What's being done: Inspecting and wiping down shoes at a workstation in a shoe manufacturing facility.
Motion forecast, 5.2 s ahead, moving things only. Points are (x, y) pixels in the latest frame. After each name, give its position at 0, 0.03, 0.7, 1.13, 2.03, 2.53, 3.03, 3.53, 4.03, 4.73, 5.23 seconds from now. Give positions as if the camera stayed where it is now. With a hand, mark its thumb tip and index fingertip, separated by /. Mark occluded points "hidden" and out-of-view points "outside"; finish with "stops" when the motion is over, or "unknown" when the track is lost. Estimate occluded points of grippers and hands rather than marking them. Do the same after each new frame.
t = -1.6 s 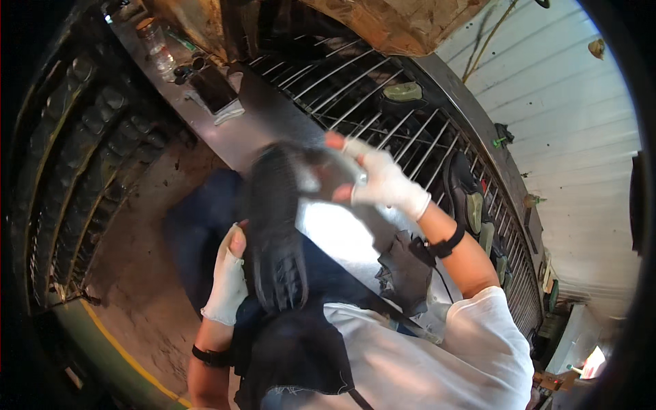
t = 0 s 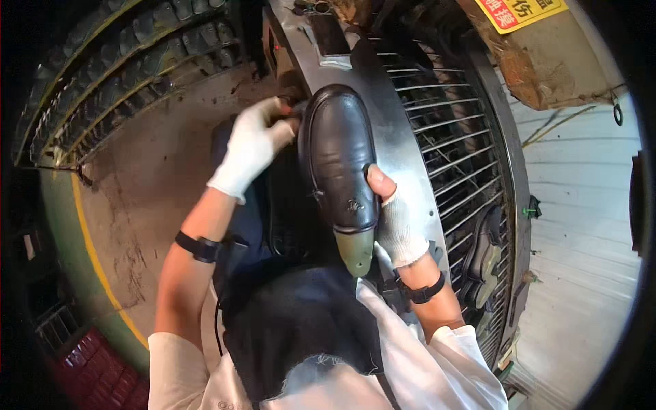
black rubber shoe sole: (287, 187) (282, 187) (227, 184) (254, 130) (293, 190) (284, 189) (279, 201) (295, 189) (275, 182) (283, 185) (280, 150)
black leather shoe on green last: (342, 169) (341, 169) (281, 200) (281, 211) (258, 224) (331, 239) (330, 195) (346, 194) (315, 170) (274, 140) (276, 117)
left hand: (289, 130)/(291, 113) (280, 122)/(282, 104) (196, 103)/(271, 85) (197, 192)/(260, 110) (209, 203)/(236, 147) (331, 223)/(309, 125) (330, 222)/(264, 136) (328, 239)/(288, 152) (244, 172)/(239, 130) (276, 196)/(263, 159) (273, 151)/(260, 126)
right hand: (375, 162)/(338, 170) (373, 160)/(335, 166) (326, 176)/(287, 194) (323, 200)/(295, 215) (316, 222)/(301, 178) (326, 189)/(304, 136) (347, 220)/(348, 178) (343, 235)/(367, 170) (300, 135)/(302, 112) (297, 185)/(303, 162) (289, 153)/(295, 122)

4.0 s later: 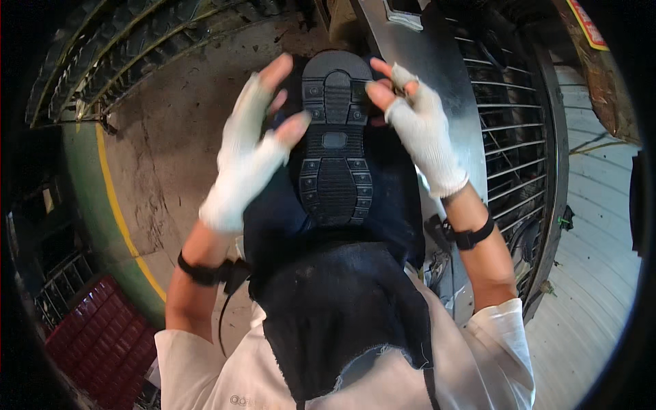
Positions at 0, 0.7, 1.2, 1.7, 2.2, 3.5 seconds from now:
black rubber shoe sole: (335, 140) (349, 145) (346, 105) (379, 201) (384, 128) (356, 100)
black leather shoe on green last: (386, 136) (345, 97) (345, 74) (365, 137) (326, 156) (369, 218)
left hand: (302, 123)/(300, 74) (339, 157)/(327, 112) (338, 104)/(322, 74) (313, 167)/(338, 118) (237, 171)/(257, 78) (334, 188)/(293, 107)
right hand: (371, 92)/(373, 68) (369, 148)/(373, 122) (355, 109)/(364, 77) (391, 210)/(379, 109) (448, 227)/(391, 168) (369, 188)/(381, 67)

